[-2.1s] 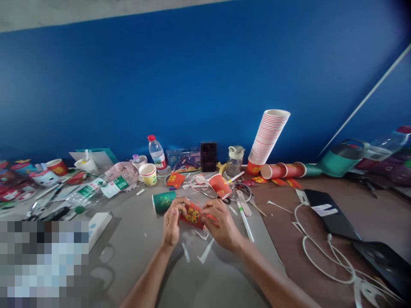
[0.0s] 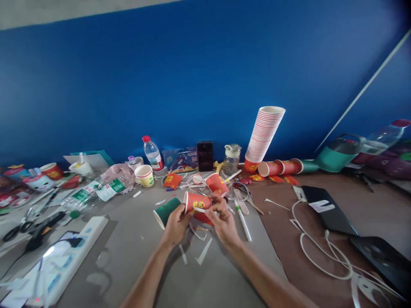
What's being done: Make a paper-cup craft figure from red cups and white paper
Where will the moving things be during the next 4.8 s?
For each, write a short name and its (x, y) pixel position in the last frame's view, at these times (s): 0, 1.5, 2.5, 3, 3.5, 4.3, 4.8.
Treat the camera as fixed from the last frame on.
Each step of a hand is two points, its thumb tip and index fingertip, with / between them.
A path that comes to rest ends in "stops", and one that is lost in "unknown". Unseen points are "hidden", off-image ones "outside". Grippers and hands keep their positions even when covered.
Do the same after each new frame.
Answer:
green paper cup: (167, 212) (161, 201) stops
left hand: (194, 211)/(194, 213) (197, 210)/(198, 206) (196, 212)/(197, 208) (192, 210)/(195, 205) (198, 215)/(200, 214) (202, 219)/(206, 221) (203, 220)/(204, 226)
right hand: (207, 209)/(209, 216) (206, 213)/(208, 220) (206, 209)/(213, 207) (211, 205)/(211, 211) (203, 215)/(198, 216) (204, 216)/(202, 219) (205, 216)/(204, 220)

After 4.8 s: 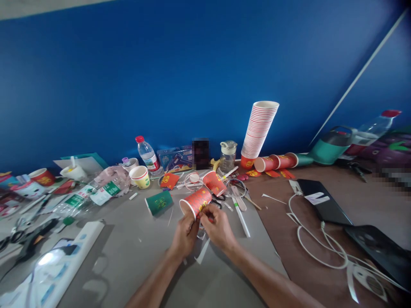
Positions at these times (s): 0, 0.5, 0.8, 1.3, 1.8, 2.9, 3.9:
red paper cup with gold lettering: (196, 202) (196, 202) (193, 202) (175, 195) (180, 197) (187, 199) (186, 201)
white and red ear-shaped paper cutout: (203, 218) (203, 218) (203, 218) (203, 218) (203, 218) (203, 218) (197, 237)
left hand: (201, 219)/(202, 225) (201, 219)/(202, 224) (198, 219)/(203, 223) (170, 200)/(171, 196) (175, 201)/(174, 195) (181, 205)/(182, 200) (183, 207)/(184, 205)
right hand: (203, 216)/(202, 219) (203, 217)/(202, 219) (202, 216)/(202, 217) (225, 197)/(227, 206) (203, 210)/(209, 216) (206, 220)/(203, 217) (206, 221)/(203, 218)

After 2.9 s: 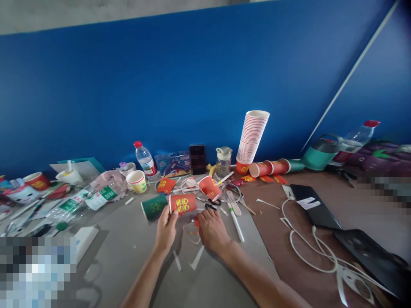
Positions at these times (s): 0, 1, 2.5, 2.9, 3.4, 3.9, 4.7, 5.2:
white and red ear-shaped paper cutout: (197, 222) (195, 233) (190, 225) (190, 224) (195, 215) (194, 215) (194, 223) (192, 242)
left hand: (177, 209)/(178, 205) (178, 211)/(180, 210) (181, 210)/(183, 206) (178, 210)/(181, 206) (178, 210)/(179, 205) (176, 209)/(175, 204) (186, 216)/(188, 210) (176, 209)/(176, 203)
right hand: (201, 225)/(198, 222) (201, 226)/(198, 223) (203, 211)/(201, 207) (198, 217)/(197, 211) (202, 211)/(197, 210) (200, 215)/(195, 216) (200, 213)/(201, 218) (201, 221)/(203, 225)

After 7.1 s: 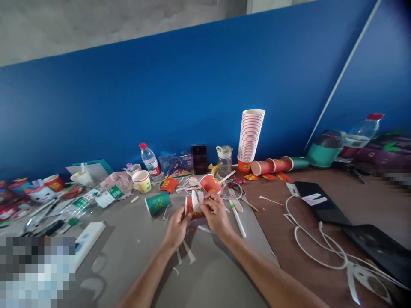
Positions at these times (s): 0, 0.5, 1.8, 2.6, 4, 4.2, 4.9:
red paper cup with gold lettering: (195, 206) (192, 207) (185, 203) (186, 204) (190, 206) stops
white and red ear-shaped paper cutout: (198, 201) (195, 203) (181, 197) (184, 199) (186, 199) (188, 199) (191, 200)
left hand: (194, 212)/(195, 208) (195, 212)/(194, 208) (184, 205)/(183, 200) (184, 208)/(185, 207) (188, 208)/(188, 202) (189, 209)/(189, 203) (191, 210)/(191, 204)
right hand: (202, 205)/(201, 209) (202, 207)/(200, 212) (219, 184)/(219, 177) (205, 170)/(198, 168) (199, 209)/(202, 212) stops

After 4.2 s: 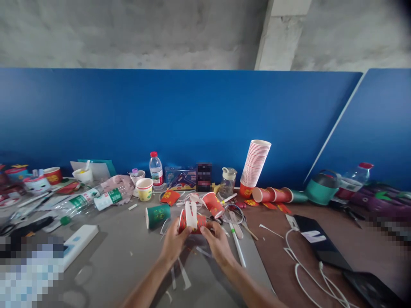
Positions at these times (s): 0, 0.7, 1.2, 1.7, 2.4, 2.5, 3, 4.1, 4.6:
left hand: (191, 225)/(191, 219) (193, 226)/(193, 221) (193, 227)/(193, 221) (194, 227)/(194, 220) (195, 230)/(194, 222) (195, 229)/(194, 222) (191, 227)/(192, 222) (195, 233)/(199, 223) (193, 232)/(197, 224)
right hand: (203, 227)/(203, 229) (202, 229)/(204, 229) (202, 229)/(204, 231) (204, 231)/(204, 228) (203, 234)/(202, 227) (202, 236)/(202, 227) (201, 237)/(200, 228) (201, 229)/(204, 228) (205, 230)/(204, 228)

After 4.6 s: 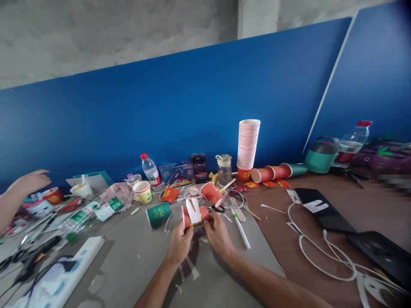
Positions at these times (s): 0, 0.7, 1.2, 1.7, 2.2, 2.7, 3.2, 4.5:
red paper cup with gold lettering: (195, 216) (195, 216) (195, 217) (194, 219) (195, 217) (187, 211) (192, 216) hidden
white and red ear-shaped paper cutout: (194, 211) (195, 211) (191, 211) (191, 211) (192, 210) (184, 204) (189, 208) hidden
left hand: (194, 226)/(198, 217) (194, 228)/(197, 217) (192, 226)/(194, 215) (191, 222)/(192, 214) (187, 217)/(191, 214) (183, 215)/(183, 210) (184, 216)/(187, 212) unknown
right hand: (206, 221)/(205, 220) (204, 221)/(204, 220) (210, 224)/(208, 209) (205, 228)/(205, 211) (205, 227)/(204, 210) (211, 221)/(207, 206) (206, 218)/(204, 206) (237, 221)/(236, 216)

